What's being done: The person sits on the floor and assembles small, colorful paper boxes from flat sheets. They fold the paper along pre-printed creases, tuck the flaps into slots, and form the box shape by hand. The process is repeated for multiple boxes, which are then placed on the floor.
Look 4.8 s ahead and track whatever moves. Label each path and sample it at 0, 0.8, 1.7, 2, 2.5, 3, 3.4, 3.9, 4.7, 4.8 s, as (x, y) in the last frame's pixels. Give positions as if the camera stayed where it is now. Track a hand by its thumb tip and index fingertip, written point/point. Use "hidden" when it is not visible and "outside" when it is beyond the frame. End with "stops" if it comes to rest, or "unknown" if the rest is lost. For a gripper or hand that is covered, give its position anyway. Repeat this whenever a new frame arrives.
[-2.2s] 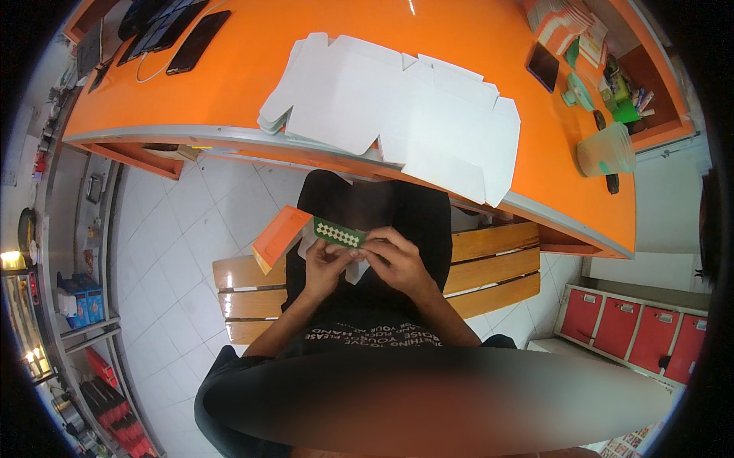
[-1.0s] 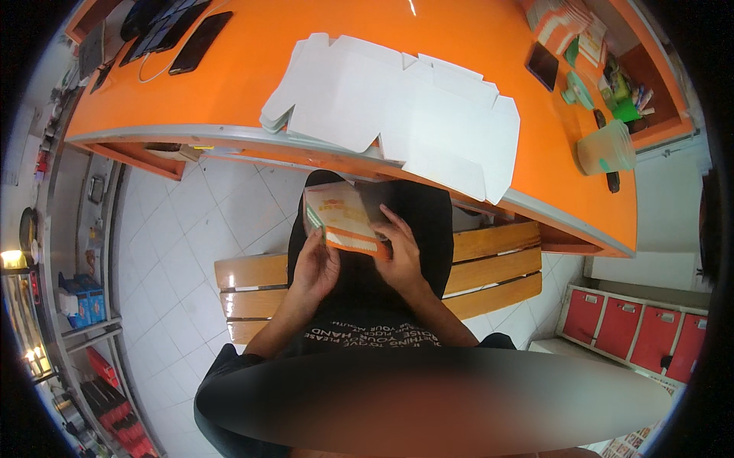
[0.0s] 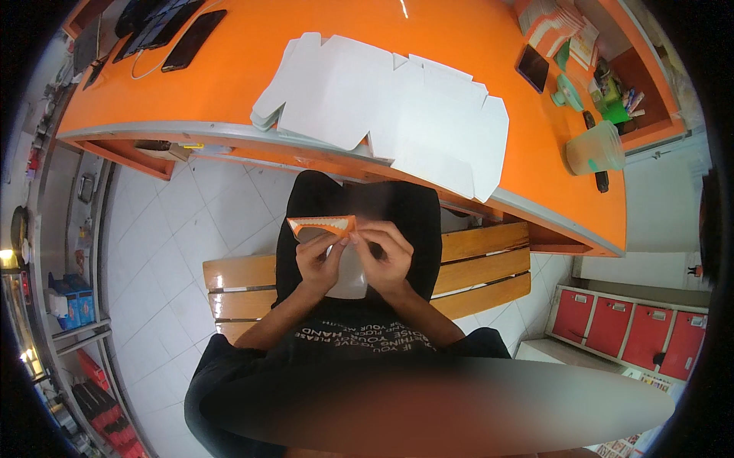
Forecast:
yellow, orange and green paper box: (330, 238) (326, 222) (368, 238) (355, 248) (327, 236) (222, 70) (227, 58) stops
yellow, orange and green paper box: (383, 109) (383, 109) (383, 109) (383, 109) (383, 109) (383, 109) (383, 109) (387, 101) (289, 218) (290, 218)
left hand: (345, 240)/(345, 233) (329, 240)/(334, 227) (347, 252)/(353, 231) (331, 263)/(346, 253) (293, 270)/(293, 221) (207, 61)/(212, 34) (208, 42)/(215, 24) (290, 210)/(293, 179) (304, 258)/(295, 230) (303, 258)/(295, 230)
right hand: (355, 237)/(358, 231) (342, 253)/(341, 245) (391, 230)/(393, 215) (376, 249)/(377, 223) (338, 272)/(361, 217) (387, 222)/(401, 205) (429, 175)/(432, 153) (486, 124)/(485, 118) (347, 263)/(344, 255) (341, 265)/(337, 257)

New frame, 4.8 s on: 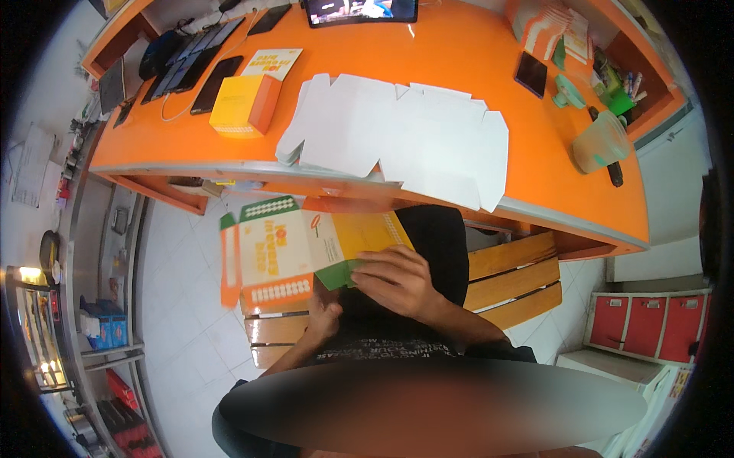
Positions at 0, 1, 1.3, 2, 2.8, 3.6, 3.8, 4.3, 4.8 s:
yellow, orange and green paper box: (318, 244) (340, 257) (345, 242) (348, 234) (344, 240) (338, 250) (346, 238) (367, 240) (353, 235)
left hand: (332, 281)/(325, 256) (362, 256)/(354, 236) (370, 268)/(364, 243) (341, 247)/(338, 236) (368, 255)/(370, 246) (368, 260)/(364, 244) (362, 257)/(363, 245) (327, 239)/(341, 233) (354, 262)/(351, 249)
right hand: (365, 284)/(360, 276) (385, 260)/(385, 250) (381, 262)/(377, 249) (383, 257)/(391, 234) (380, 260)/(382, 250) (377, 265)/(375, 259) (373, 266)/(371, 257) (400, 247)/(400, 233) (384, 271)/(383, 266)

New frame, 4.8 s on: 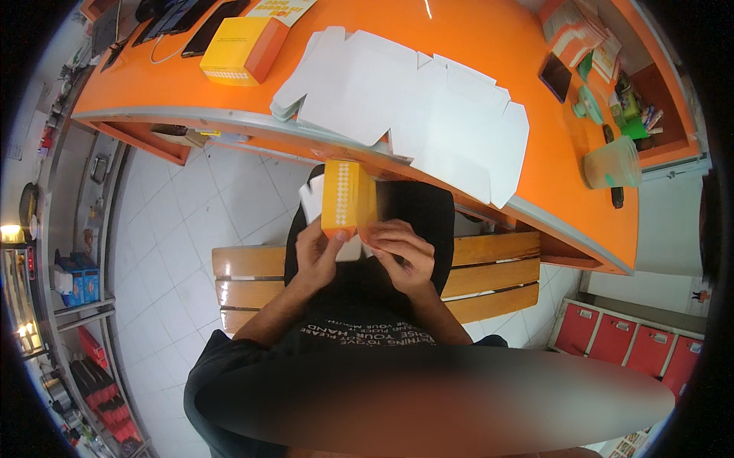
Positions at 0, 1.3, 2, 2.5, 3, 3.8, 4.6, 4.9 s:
yellow, orange and green paper box: (344, 206) (332, 226) (339, 222) (355, 257) (362, 244) (338, 214) stops
left hand: (340, 234)/(338, 220) (345, 249)/(349, 238) (345, 252)/(351, 237) (359, 257)/(375, 250) (364, 253)/(369, 249) (359, 254)/(356, 236) (360, 245)/(360, 226) (358, 233)/(362, 225)
right hand: (372, 249)/(372, 244) (357, 260)/(364, 248) (347, 266)/(349, 252) (353, 276)/(352, 238) (359, 250)/(361, 223) (355, 252)/(366, 231) (370, 236)/(370, 230) (361, 243)/(362, 235)

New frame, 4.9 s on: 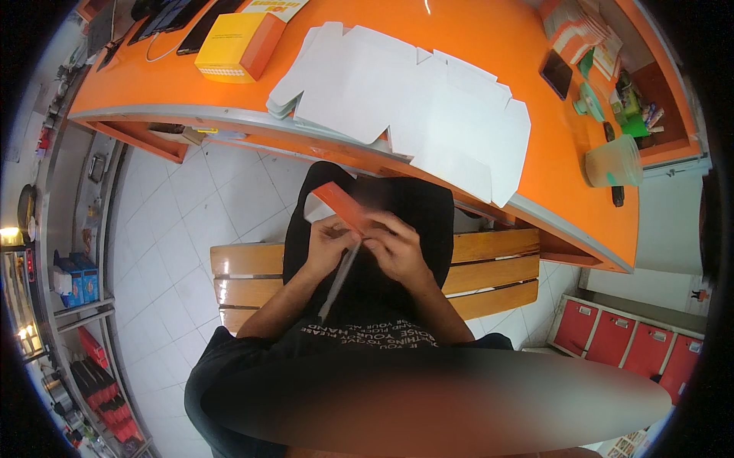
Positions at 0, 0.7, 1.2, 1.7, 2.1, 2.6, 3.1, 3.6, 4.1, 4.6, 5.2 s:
yellow, orange and green paper box: (341, 215) (342, 210) (358, 221) (346, 206) (329, 221) (322, 203) (322, 207) (324, 207) (320, 210) (361, 215) (355, 247)
left hand: (357, 231)/(360, 223) (315, 219)/(346, 208) (344, 234)/(347, 219) (329, 211)/(338, 197) (353, 232)/(354, 213) (363, 238)/(368, 223) (360, 237)/(361, 222) (347, 233)/(362, 223) (355, 230)/(359, 218) (319, 207)/(339, 203) (358, 234)/(356, 225)
right hand: (360, 241)/(360, 233) (374, 225)/(386, 205) (371, 224)/(376, 222) (364, 247)/(371, 215) (376, 235)/(383, 214) (380, 231)/(383, 223) (369, 242)/(376, 237) (371, 242)/(377, 233) (366, 242)/(375, 227) (384, 229)/(394, 215) (378, 238)/(384, 235)

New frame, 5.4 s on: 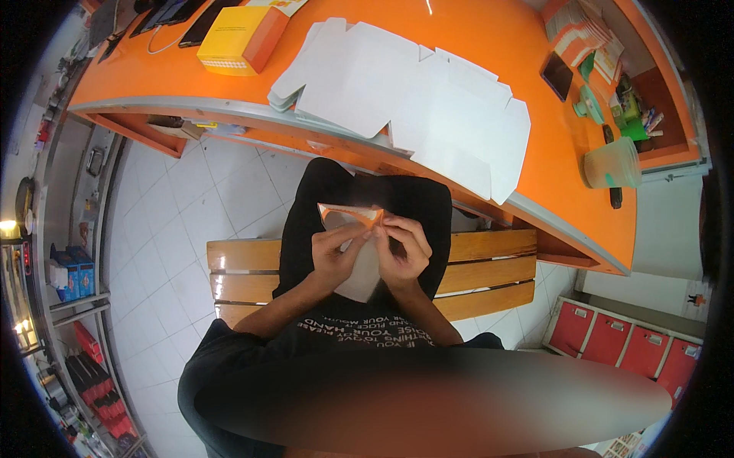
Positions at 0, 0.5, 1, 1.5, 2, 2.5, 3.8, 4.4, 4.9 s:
yellow, orange and green paper box: (353, 240) (340, 216) (367, 236) (374, 240) (360, 248) (356, 234) (257, 30) (248, 26) (248, 26)
left hand: (367, 235)/(368, 229) (350, 245)/(357, 219) (341, 228)/(350, 232) (353, 227)/(358, 213) (342, 222)/(347, 206) (322, 231)/(326, 217) (270, 33)/(245, 9) (312, 134)/(298, 98) (432, 236)/(434, 171)
right hand: (377, 228)/(383, 226) (354, 244)/(362, 221) (390, 223)/(396, 204) (393, 219)/(395, 212) (370, 233)/(370, 213) (361, 250)/(362, 214) (359, 268)/(358, 241) (463, 181)/(472, 157) (494, 141)/(493, 143)

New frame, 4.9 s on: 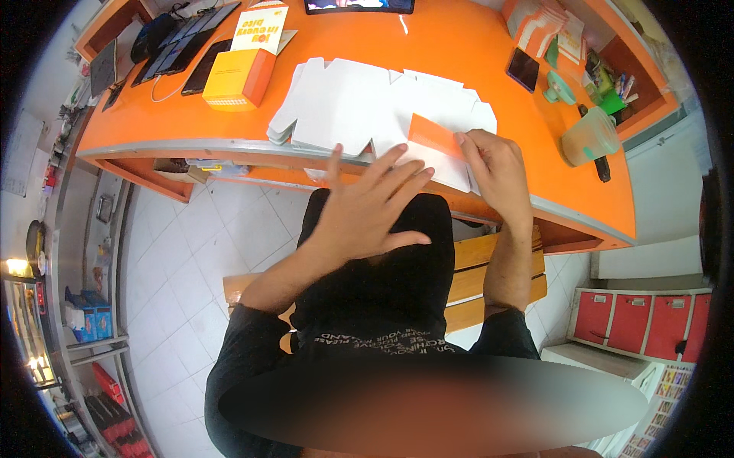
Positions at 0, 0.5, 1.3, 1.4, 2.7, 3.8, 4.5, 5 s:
yellow, orange and green paper box: (384, 114) (301, 195) (330, 221) (327, 221) (338, 244) (319, 227) (319, 235) (319, 235)
left hand: (425, 236)/(418, 177) (384, 245)/(375, 200) (336, 239)/(340, 225) (338, 241)/(336, 226) (357, 261)/(357, 243) (334, 236)/(334, 226) (342, 251)/(340, 239) (351, 259)/(345, 248)
right hand: (466, 140)/(467, 143) (393, 265)/(400, 228) (373, 250)/(371, 243) (374, 249)/(372, 242) (365, 250)/(359, 240) stops

